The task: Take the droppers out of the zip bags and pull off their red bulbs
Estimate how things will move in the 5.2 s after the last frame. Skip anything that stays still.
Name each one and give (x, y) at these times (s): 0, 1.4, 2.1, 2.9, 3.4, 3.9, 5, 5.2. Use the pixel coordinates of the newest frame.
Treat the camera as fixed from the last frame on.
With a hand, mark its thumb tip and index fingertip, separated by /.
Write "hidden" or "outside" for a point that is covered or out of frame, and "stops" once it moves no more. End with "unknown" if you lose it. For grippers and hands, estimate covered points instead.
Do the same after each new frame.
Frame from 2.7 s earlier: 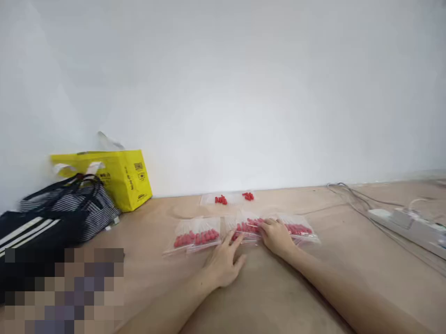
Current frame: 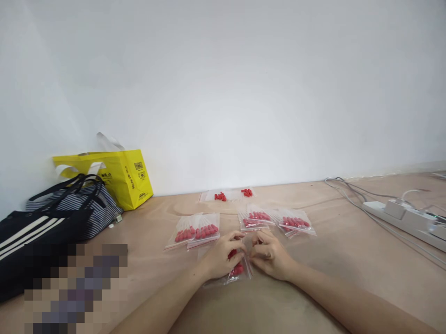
bunch of red-bulb droppers: (233, 270) (230, 266) (232, 265) (232, 264) (234, 263) hidden (252, 256) (259, 244)
left hand: (241, 255)/(248, 258) (231, 247)/(239, 250) (222, 281)/(227, 251) (222, 278)/(226, 249) (221, 277)/(225, 249) (221, 277)/(227, 256) (219, 274)/(224, 255) (215, 274)/(221, 255)
right hand: (252, 255)/(253, 261) (253, 252)/(252, 256) (245, 254)/(236, 257) (245, 279)/(242, 253) (244, 279)/(239, 258) unknown

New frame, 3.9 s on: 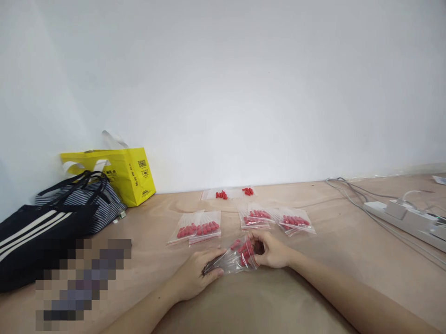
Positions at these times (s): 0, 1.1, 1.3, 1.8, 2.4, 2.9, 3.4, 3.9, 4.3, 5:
clear zip bag: (229, 260) (230, 259) (229, 257) (220, 258) (221, 259) (220, 259) (222, 257) (225, 257) (226, 257) (234, 264)
bunch of red-bulb droppers: hidden (252, 252) (259, 241) (272, 219) (235, 218) (231, 224) stops
red-bulb dropper: (229, 250) (227, 250) (226, 250) (219, 252) (219, 253) (219, 253) (226, 257) (262, 232) (244, 215) hidden
left hand: (222, 272)/(228, 252) (219, 269)/(225, 251) (215, 269)/(222, 251) (204, 271)/(213, 251) (205, 273)/(215, 256) (205, 272)/(215, 256) (212, 272)/(222, 259) (212, 272)/(221, 259) (212, 272)/(222, 259) (216, 278)/(226, 262)

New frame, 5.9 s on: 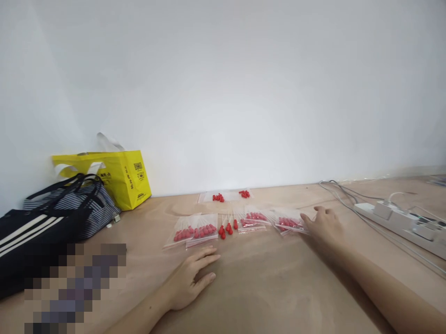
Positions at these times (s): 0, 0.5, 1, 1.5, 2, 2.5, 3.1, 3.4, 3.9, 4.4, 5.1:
clear zip bag: (289, 222) (287, 224) (265, 288) (228, 266) (231, 270) (229, 270) (230, 276) (230, 274) (233, 274) (231, 281) (232, 282)
left hand: (212, 275)/(220, 257) (213, 276)/(221, 261) (212, 270)/(223, 260) (220, 283)/(227, 256) (225, 286)/(232, 260) (242, 274)/(247, 253) (238, 256)/(250, 260) (238, 256)/(250, 256) (236, 257)/(248, 243) (236, 256)/(247, 245) (242, 259)/(250, 262)
right hand: (303, 212)/(312, 210) (286, 218)/(284, 224) (268, 247)/(267, 253) (255, 260)/(250, 263) (254, 258)/(252, 262) (249, 263)/(254, 271) (256, 267)/(247, 265) (259, 266)/(252, 265) (255, 262)/(250, 257) (248, 269)/(248, 271) (249, 266)/(251, 274)

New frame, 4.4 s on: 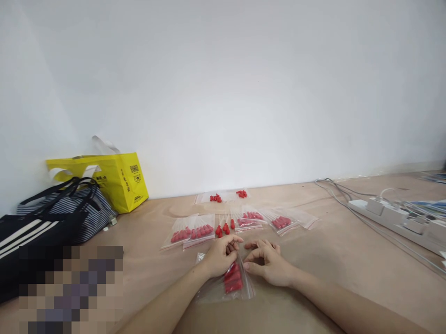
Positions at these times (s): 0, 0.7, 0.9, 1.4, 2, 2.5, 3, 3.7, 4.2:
left hand: (233, 256)/(244, 244) (239, 259)/(246, 260) (238, 259)/(247, 264) (239, 265)/(246, 264) (240, 266)/(245, 265) (240, 265)/(244, 267) (239, 264)/(246, 261) (238, 262)/(247, 261) (236, 266)/(243, 266)

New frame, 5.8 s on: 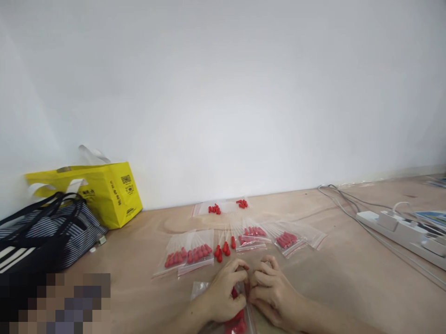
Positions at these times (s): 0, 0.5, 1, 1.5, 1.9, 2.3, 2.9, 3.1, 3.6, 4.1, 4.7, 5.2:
clear zip bag: (227, 315) (227, 310) (230, 312) (231, 310) (230, 310) (229, 311) (228, 309) (228, 309) (229, 309) (229, 311) (228, 308) (238, 301)
left hand: (239, 299)/(249, 296) (238, 289)/(247, 288) (246, 289)/(250, 294) (244, 283)/(253, 282) (241, 281)/(250, 286) (243, 283)/(246, 292) (238, 282)/(244, 290) (238, 281)/(244, 291) (239, 284)/(243, 293) (241, 284)/(245, 293) (238, 281)/(243, 295) (234, 310)/(235, 277)
right hand: (255, 297)/(252, 305) (257, 288)/(253, 294) (256, 287)/(254, 293) unknown

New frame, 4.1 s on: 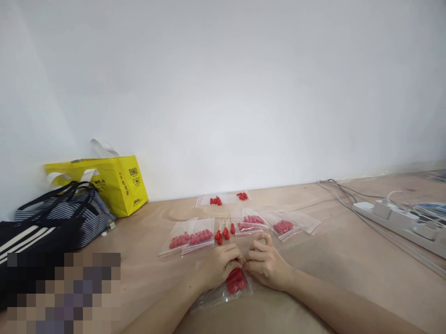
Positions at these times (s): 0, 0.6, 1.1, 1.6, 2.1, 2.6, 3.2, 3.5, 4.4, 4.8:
clear zip bag: (226, 283) (225, 281) (235, 275) (231, 271) stops
bunch of red-bulb droppers: hidden hidden (240, 276) (237, 274) (236, 272) (243, 272) (251, 272) (262, 260) (235, 223) (226, 232)
left hand: (238, 262)/(241, 269) (235, 259)/(239, 271) (231, 281)/(233, 255) (219, 292)/(226, 266) (220, 290)/(228, 267) (219, 288)/(227, 266) (219, 287)/(226, 268) (219, 287)/(226, 269) (216, 285)/(224, 270) (215, 284)/(224, 271)
right hand: (246, 263)/(245, 271) (250, 259)/(250, 267) (263, 261)/(254, 264) (251, 274)/(255, 269) (249, 282)/(245, 262) unknown

